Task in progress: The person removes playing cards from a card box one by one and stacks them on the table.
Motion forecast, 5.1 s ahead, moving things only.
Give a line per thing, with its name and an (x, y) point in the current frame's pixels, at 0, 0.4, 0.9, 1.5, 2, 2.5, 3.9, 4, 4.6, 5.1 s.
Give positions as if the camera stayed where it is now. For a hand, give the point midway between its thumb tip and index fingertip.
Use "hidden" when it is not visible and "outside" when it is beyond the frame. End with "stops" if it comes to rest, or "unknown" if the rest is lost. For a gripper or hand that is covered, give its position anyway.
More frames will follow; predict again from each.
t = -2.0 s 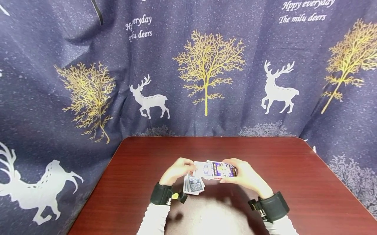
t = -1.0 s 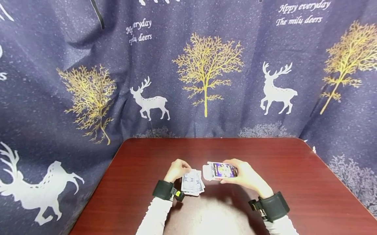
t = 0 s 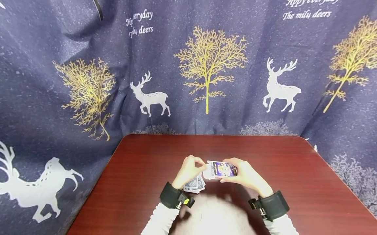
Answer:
blue-backed playing card: hidden hidden (208, 169) (192, 165) (188, 181) (194, 184) stops
blue-backed playing card: hidden hidden hidden hidden hidden hidden hidden hidden (204, 169) (194, 165)
left hand: (206, 168) (210, 173) (200, 170) (181, 164) (182, 172) (192, 164) (209, 174) (207, 174) (194, 168) (185, 162)

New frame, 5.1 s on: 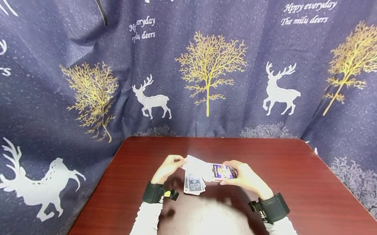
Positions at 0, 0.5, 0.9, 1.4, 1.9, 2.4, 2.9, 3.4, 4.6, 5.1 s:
blue-backed playing card: (194, 166) (189, 173) (193, 181) (195, 188) (195, 188) (195, 188) (195, 188) (195, 188) hidden hidden
blue-backed playing card: hidden hidden hidden hidden hidden hidden (207, 173) (204, 173) (188, 177) (193, 180)
left hand: (186, 163) (185, 163) (192, 170) (199, 169) (208, 174) (207, 180) (202, 177) (195, 174) (187, 168) (191, 169)

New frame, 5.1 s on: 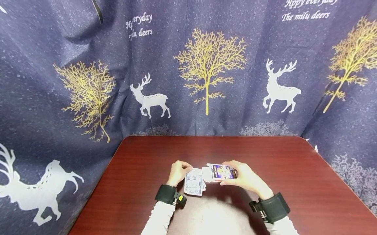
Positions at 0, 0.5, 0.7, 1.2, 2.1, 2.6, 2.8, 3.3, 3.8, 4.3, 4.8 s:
blue-backed playing card: hidden hidden hidden hidden (206, 173) (198, 171) (195, 170) (185, 172) (192, 183) (193, 186) (193, 186)
left hand: (191, 169) (192, 165) (201, 169) (208, 177) (200, 176) (189, 170) (186, 168) (178, 167) (191, 171) (198, 165) (204, 178)

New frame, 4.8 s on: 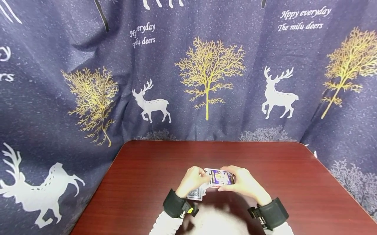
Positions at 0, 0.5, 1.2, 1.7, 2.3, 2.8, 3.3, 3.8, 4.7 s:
blue-backed playing card: hidden (205, 177) (197, 171) (189, 170) (192, 183) (192, 186) (192, 190) stops
left hand: (205, 181) (202, 181) (186, 170) (184, 164) (191, 172) (190, 176) (202, 170) (206, 179) (184, 170)

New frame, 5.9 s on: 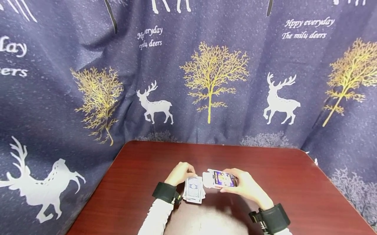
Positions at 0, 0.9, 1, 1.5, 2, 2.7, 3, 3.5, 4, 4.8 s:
blue-backed playing card: hidden hidden hidden (206, 179) (200, 176) (189, 171) (191, 181) (194, 188) (194, 188) (195, 192)
left hand: (195, 176) (208, 183) (208, 184) (199, 182) (191, 176) (180, 168) (186, 173) (193, 176) (193, 174) (207, 183)

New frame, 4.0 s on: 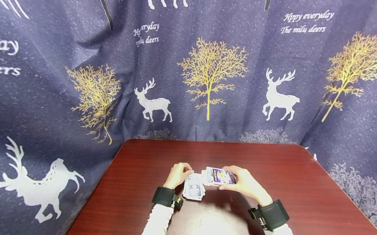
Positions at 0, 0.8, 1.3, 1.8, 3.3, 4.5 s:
blue-backed playing card: hidden (208, 176) (201, 174) (191, 169) (194, 189) (194, 189)
left hand: (192, 172) (206, 180) (191, 175) (182, 169) (204, 173) (194, 174)

